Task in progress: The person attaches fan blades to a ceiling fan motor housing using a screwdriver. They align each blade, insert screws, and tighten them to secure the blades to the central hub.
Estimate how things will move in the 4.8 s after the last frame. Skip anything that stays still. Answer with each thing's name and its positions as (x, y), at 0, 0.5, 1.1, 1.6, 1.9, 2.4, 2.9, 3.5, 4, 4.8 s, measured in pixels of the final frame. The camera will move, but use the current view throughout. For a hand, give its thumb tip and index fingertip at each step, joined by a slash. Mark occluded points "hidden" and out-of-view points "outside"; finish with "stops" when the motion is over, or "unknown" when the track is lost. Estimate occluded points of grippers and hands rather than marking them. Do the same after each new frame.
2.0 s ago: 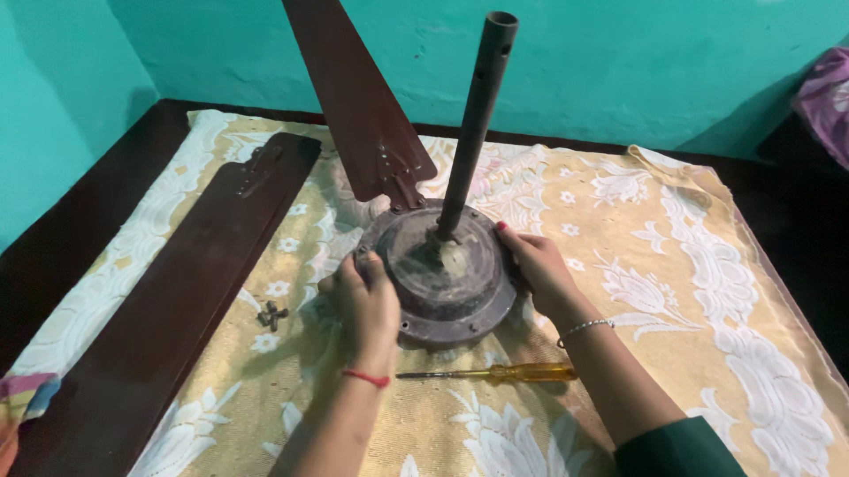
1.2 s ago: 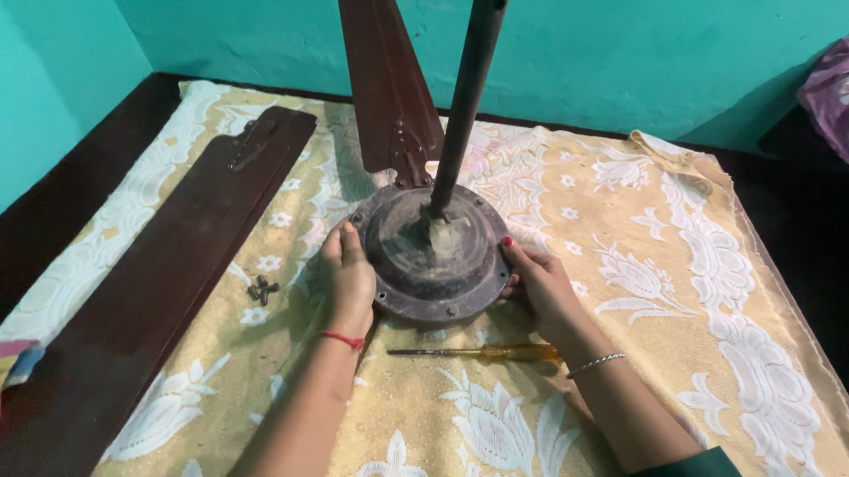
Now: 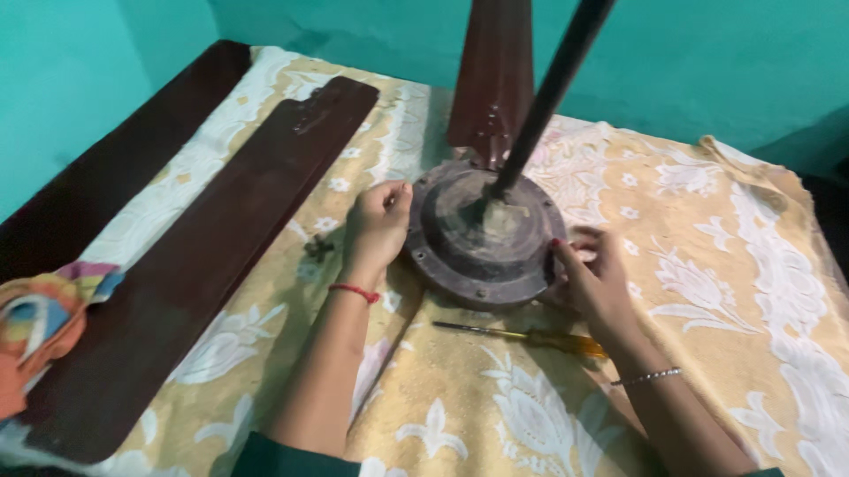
dark brown fan blade: (225, 238) (225, 238) (225, 238) (225, 238) (234, 236) (223, 235) (224, 151) (248, 89) (295, 46) outside
left hand: (404, 188)/(405, 190) (298, 199)/(299, 200) (331, 210)/(312, 197) (283, 230)/(230, 178) (284, 238)/(209, 190) (289, 220)/(212, 163) (303, 161)/(189, 91) (325, 118)/(178, 36) (317, 121)/(237, 75) (321, 136)/(287, 74)
right hand: (563, 245)/(570, 235) (476, 294)/(469, 273) (307, 309)/(304, 243) (311, 305)/(309, 244) (308, 306)/(311, 243) (302, 308)/(305, 242) (305, 307)/(294, 244) (402, 204)/(403, 158) outside unknown

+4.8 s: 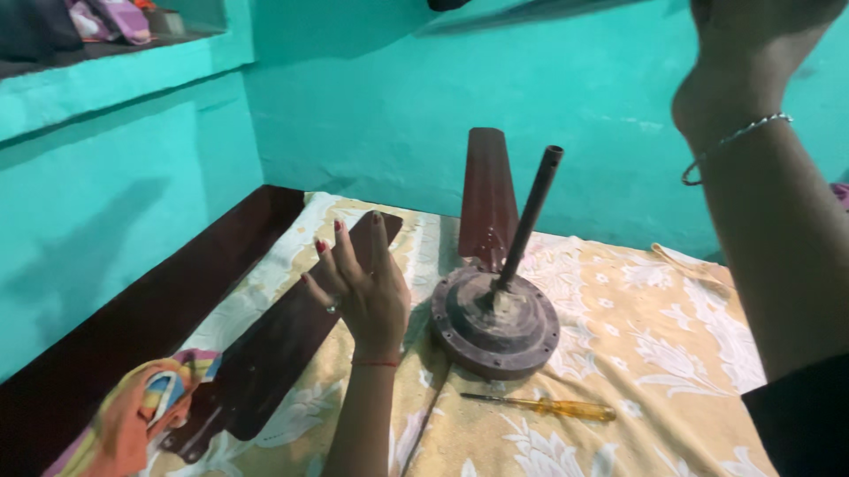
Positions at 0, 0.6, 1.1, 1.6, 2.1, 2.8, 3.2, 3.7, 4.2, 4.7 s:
dark brown fan blade: (561, 150) (694, 103) (766, 258) (706, 394) (696, 388) (591, 331) stops
left hand: (387, 253)/(376, 218) (410, 265)/(400, 226) (450, 291)/(450, 246) (470, 317)/(486, 276) (468, 308)/(481, 281) (404, 286)/(400, 281) (357, 308)/(360, 302) (367, 324)/(371, 317) (360, 318)/(367, 312) (376, 314)/(379, 313)

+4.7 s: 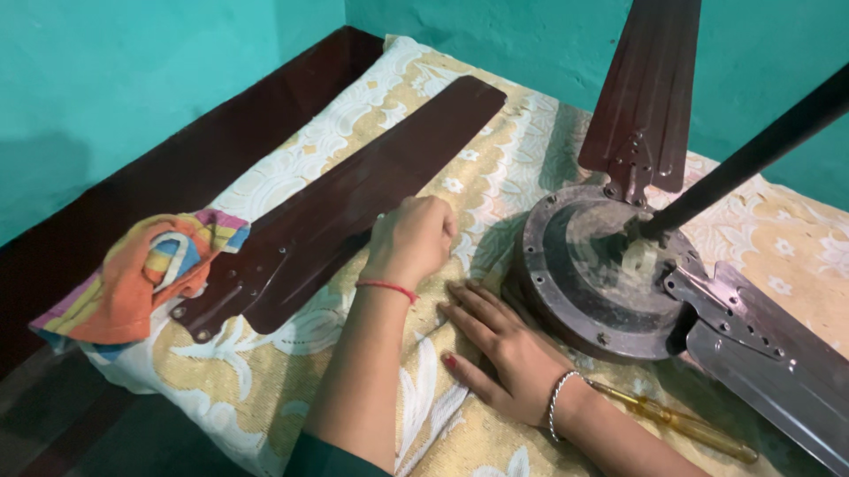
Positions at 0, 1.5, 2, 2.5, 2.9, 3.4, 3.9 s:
dark brown fan blade: (789, 374) outside outside outside outside outside outside
small dark screw: hidden (842, 331) (824, 343) (831, 355) (825, 351) (844, 350) outside
left hand: (442, 234)/(446, 234) (676, 323)/(666, 319) (691, 388)/(666, 386) (673, 326)/(647, 227) (647, 315)/(617, 215) (613, 361)/(598, 201) (646, 363)/(613, 217)
right hand: (452, 362)/(445, 300) (844, 336)/outside (831, 353)/(842, 353) (841, 367)/(845, 367) (838, 362)/(840, 361) outside outside

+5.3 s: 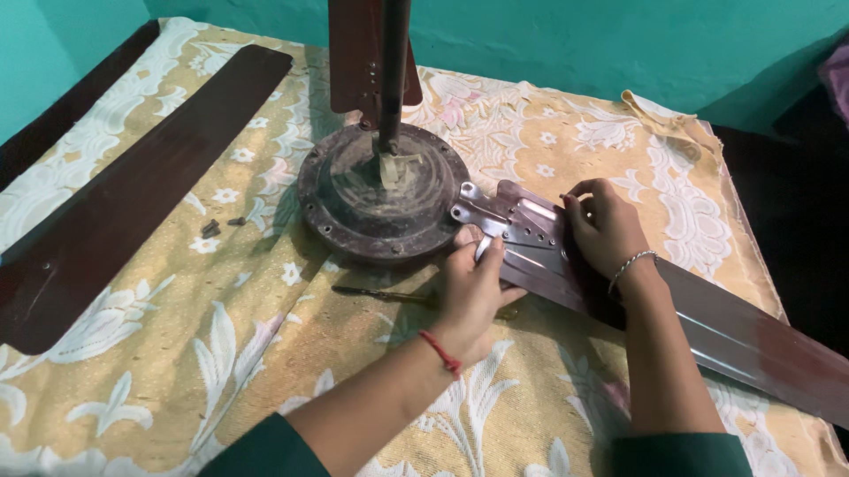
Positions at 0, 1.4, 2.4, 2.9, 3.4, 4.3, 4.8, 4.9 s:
dark brown fan blade: (657, 298) (638, 280) (638, 277) (638, 278) (638, 274) (637, 285) (634, 276) (634, 276)
small dark screw: (562, 196) (552, 181) (546, 188) (544, 188) (539, 205) (523, 204) (508, 214) (508, 212)
left hand: (497, 243)/(512, 247) (489, 233)/(516, 255) (490, 235)/(516, 256) (491, 235)/(519, 251) (490, 233)/(518, 249) (502, 251)/(493, 267) (502, 216)/(509, 199) (502, 215)/(506, 195)
right hand: (564, 203)/(575, 196) (557, 189)/(556, 178) (550, 198)/(552, 183) (550, 201)/(551, 182) (547, 214)/(546, 197) (532, 209)/(529, 201) (511, 221)/(517, 183) (511, 219)/(519, 184)

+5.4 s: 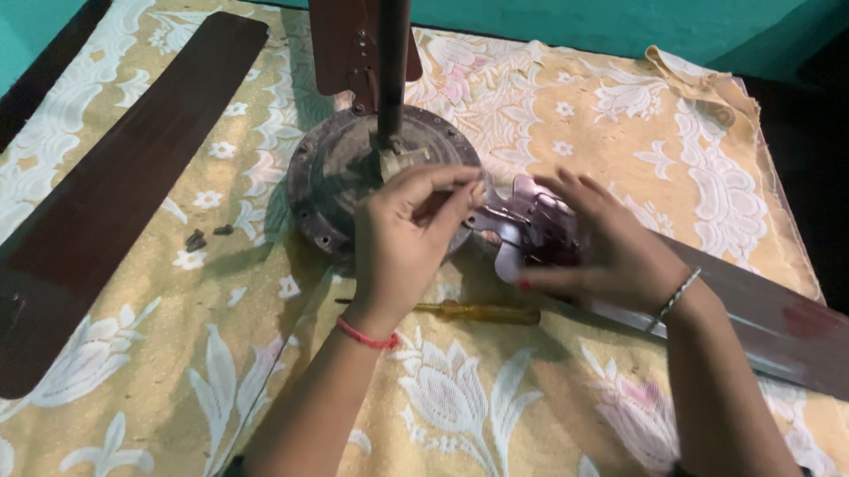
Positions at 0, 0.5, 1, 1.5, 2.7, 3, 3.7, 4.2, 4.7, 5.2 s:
dark brown fan blade: (677, 294) (664, 267) (657, 246) (657, 245) (653, 249) (653, 250) (654, 250) (664, 252) (677, 250) (671, 249)
small dark screw: (482, 182) (476, 185) (476, 174) (475, 174) (474, 173) (473, 172) (473, 173) (518, 175) (499, 184) (495, 184)
left hand: (470, 192)/(474, 173) (466, 194)/(470, 176) (466, 183)/(468, 166) (468, 183)/(470, 165) (467, 181)/(467, 164) (467, 182)/(467, 163) (465, 182)/(466, 164) (507, 181)/(519, 170) (479, 175)/(499, 176) (477, 176)/(491, 182)
right hand: (530, 286)/(543, 180) (601, 338)/(560, 223) (632, 328)/(578, 219) (640, 323)/(587, 219) (630, 330)/(586, 221) (633, 331)/(585, 219) (634, 331)/(585, 219) (628, 330)/(575, 219) stops

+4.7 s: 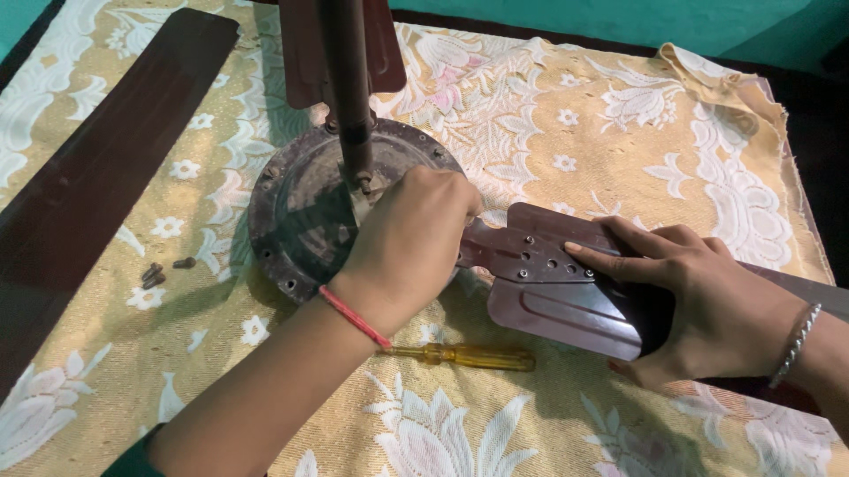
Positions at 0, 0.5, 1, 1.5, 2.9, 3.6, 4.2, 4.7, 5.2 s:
dark brown fan blade: (683, 305) (677, 302) (677, 297) (676, 298) (689, 354) stops
small dark screw: (476, 219) (471, 218) hidden hidden hidden hidden hidden (461, 224) (454, 218)
left hand: (453, 209)/(476, 209) (451, 209)/(468, 215) (450, 214)/(459, 221) (454, 211)/(464, 218) (457, 222)/(464, 220) (443, 236)/(460, 237) (446, 248)/(456, 244) (436, 253)/(454, 227) (456, 384)/(456, 370)
right hand: (625, 383)/(566, 247) (624, 382)/(565, 247) (619, 379)/(564, 243) (621, 378)/(562, 244) (480, 234)/(491, 171) (473, 229)/(491, 170) (472, 231)/(502, 156) (463, 230)/(497, 171) (461, 228)/(472, 186)

